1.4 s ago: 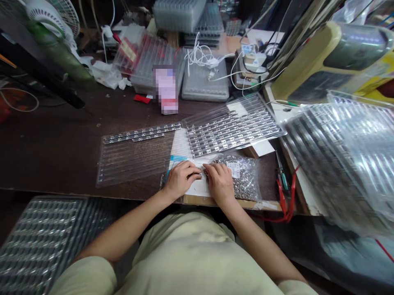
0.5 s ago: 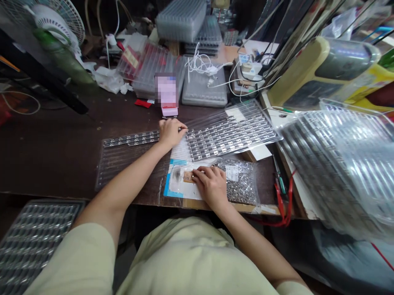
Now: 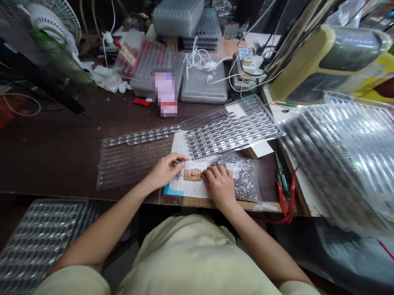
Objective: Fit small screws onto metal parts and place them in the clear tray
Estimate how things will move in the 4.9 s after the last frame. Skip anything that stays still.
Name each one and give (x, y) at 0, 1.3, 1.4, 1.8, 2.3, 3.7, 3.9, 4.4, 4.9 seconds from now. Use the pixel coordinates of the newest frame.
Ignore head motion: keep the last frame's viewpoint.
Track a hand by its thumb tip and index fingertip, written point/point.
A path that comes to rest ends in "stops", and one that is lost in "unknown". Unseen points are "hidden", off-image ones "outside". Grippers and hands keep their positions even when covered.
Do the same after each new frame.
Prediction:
small metal part: (181, 161) (185, 171) (189, 172) (199, 175) (187, 160) hidden hidden hidden hidden
left hand: (185, 162)/(188, 158) (188, 171)/(190, 168) (192, 172)/(194, 170) (200, 176)/(202, 173) (191, 160)/(193, 158) (189, 174)/(190, 171) (193, 176)/(194, 172) (193, 175)/(195, 172) (186, 170)/(188, 168)
right hand: (202, 173)/(204, 174) (194, 174)/(194, 169) (200, 173)/(201, 169) (206, 172)/(206, 174) (205, 172)/(202, 170) (202, 174)/(204, 175) (204, 173)/(204, 172) (210, 171)/(204, 167) (192, 171)/(194, 171)

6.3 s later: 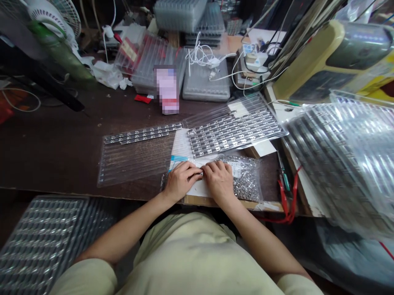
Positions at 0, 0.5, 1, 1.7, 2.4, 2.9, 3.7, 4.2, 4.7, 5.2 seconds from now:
small metal part: (201, 172) (201, 173) (172, 131) hidden hidden hidden hidden hidden hidden hidden
small metal part: hidden hidden hidden (189, 128) (192, 174) (192, 173) (200, 173) (201, 173) (201, 173) (175, 130)
left hand: (202, 175)/(204, 172) (202, 176)/(204, 175) (176, 130)/(175, 131) (190, 129)/(190, 128) (195, 175)/(197, 171) (194, 173)/(196, 170) (202, 174)/(203, 171) (203, 175)/(204, 173) (202, 176)/(204, 174) (178, 131)/(179, 130)
right hand: (204, 170)/(203, 170) (206, 169)/(206, 169) (193, 173)/(193, 172) (210, 174)/(210, 173) (210, 174)/(208, 175) (200, 171)/(201, 171) (208, 171)/(208, 173) (210, 170)/(206, 166) (210, 170)/(207, 168) (193, 173)/(195, 174)

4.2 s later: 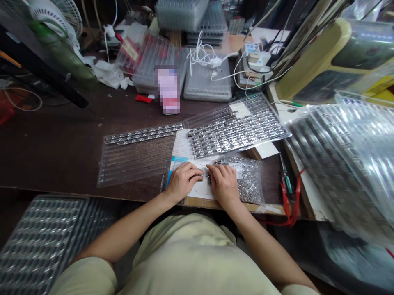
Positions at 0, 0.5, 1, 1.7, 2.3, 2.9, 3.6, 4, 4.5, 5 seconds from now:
small metal part: (201, 174) (201, 174) (175, 131) hidden hidden hidden hidden hidden hidden hidden
small metal part: hidden hidden hidden (188, 132) (184, 172) (191, 174) (187, 171) (185, 169) (201, 175) (201, 173)
left hand: (203, 176)/(204, 174) (203, 177)/(204, 175) (178, 131)/(179, 131) (189, 137)/(191, 133) (187, 174)/(191, 170) (196, 176)/(198, 171) (190, 171)/(190, 169) (189, 169)/(190, 166) (203, 176)/(204, 174) (200, 170)/(201, 168)
right hand: (210, 171)/(207, 167) (211, 171)/(207, 169) (193, 174)/(195, 175) (209, 176)/(210, 176) (209, 173)/(209, 176) (212, 173)/(205, 171) (193, 174)/(193, 173) (201, 166)/(202, 168) (209, 167)/(205, 164) (206, 168)/(204, 167)

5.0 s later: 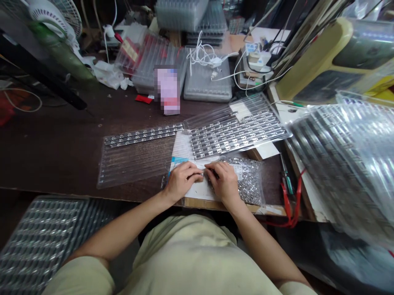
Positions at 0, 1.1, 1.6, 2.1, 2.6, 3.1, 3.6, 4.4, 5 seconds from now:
small metal part: hidden (186, 127) (181, 153) (188, 169) (192, 175) (189, 172) (197, 173) (201, 175) (177, 129)
left hand: (200, 171)/(201, 169) (187, 130)/(188, 127) (186, 156)/(188, 150) (190, 171)/(194, 166) (194, 176)/(198, 172) (190, 171)/(192, 169) (199, 174)/(201, 171) (199, 170)/(202, 168) (180, 131)/(181, 132)
right hand: (206, 169)/(205, 168) (208, 176)/(209, 178) (209, 174)/(206, 173) (207, 175)/(207, 175) (205, 175)/(205, 174) (192, 174)/(194, 174) (208, 175)/(209, 174) (210, 172)/(206, 170) (194, 174)/(193, 173)

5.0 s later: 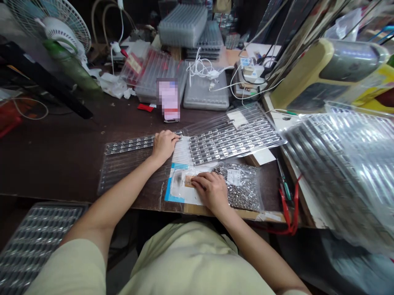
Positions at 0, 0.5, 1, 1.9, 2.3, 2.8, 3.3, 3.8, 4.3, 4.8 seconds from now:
small metal part: hidden (185, 138) (188, 181) (188, 177) (186, 176) (182, 174) (182, 174) (182, 174) (201, 182) (201, 182)
left hand: (179, 138)/(181, 138) (190, 138)/(191, 137) (189, 182)/(192, 178) (190, 178)/(192, 175) (189, 176)/(191, 174) (186, 174)/(187, 171) (186, 173)/(187, 171) (186, 174)/(188, 171) (201, 183)/(204, 179) (201, 182)/(204, 180)
right hand: (193, 180)/(192, 179) (209, 184)/(208, 181) (209, 178)/(208, 178) (192, 180)/(193, 180) (199, 179)/(198, 175) (197, 173)/(197, 176) (202, 177)/(198, 174) (199, 180)/(199, 175) (209, 180)/(207, 179) (209, 179)/(204, 177)

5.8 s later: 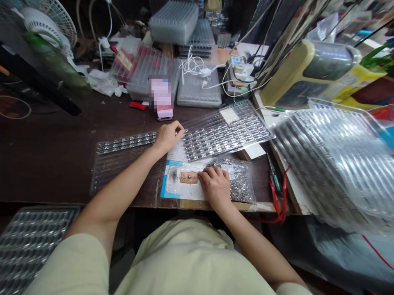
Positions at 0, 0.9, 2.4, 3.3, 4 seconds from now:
small metal part: (182, 131) (186, 177) (196, 177) (161, 141) hidden
left hand: (184, 132)/(184, 132) (190, 178)/(192, 174) (197, 178)/(198, 177) (166, 140)/(167, 140) (182, 168)/(187, 164)
right hand: (200, 175)/(200, 175) (199, 175)/(197, 174) (205, 175)/(203, 173) (190, 177)/(188, 174) (204, 174)/(201, 172)

